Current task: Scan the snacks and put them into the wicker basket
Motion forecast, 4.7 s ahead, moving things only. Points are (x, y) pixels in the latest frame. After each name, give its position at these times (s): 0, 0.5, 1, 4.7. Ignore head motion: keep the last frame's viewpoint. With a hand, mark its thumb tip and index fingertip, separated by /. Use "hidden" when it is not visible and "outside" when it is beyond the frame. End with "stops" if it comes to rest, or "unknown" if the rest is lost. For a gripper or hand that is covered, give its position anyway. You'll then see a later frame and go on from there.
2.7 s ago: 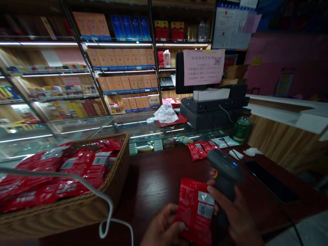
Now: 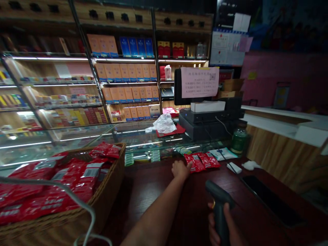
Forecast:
red snack packet: (195, 163) (181, 179) (175, 229) (71, 162)
red snack packet: (209, 160) (209, 160) (209, 160) (200, 166)
dark handheld barcode scanner: (220, 198) (220, 198) (202, 187) (232, 198)
left hand: (189, 164)/(185, 163) (177, 173)/(177, 176) (164, 227)/(164, 225) (197, 163)/(194, 163)
right hand: (225, 203)/(210, 212) (219, 201)/(209, 206) (188, 200)/(194, 195) (236, 204)/(220, 208)

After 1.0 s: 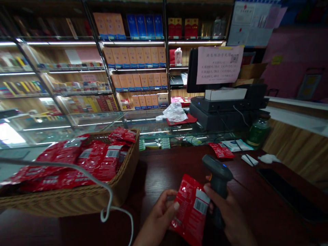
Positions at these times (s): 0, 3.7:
red snack packet: (192, 208) (92, 141)
red snack packet: (221, 150) (213, 154)
dark handheld barcode scanner: (218, 174) (247, 186)
left hand: (182, 205)/(180, 203) (208, 152)/(205, 151)
right hand: (205, 184)/(208, 181) (252, 192)/(232, 193)

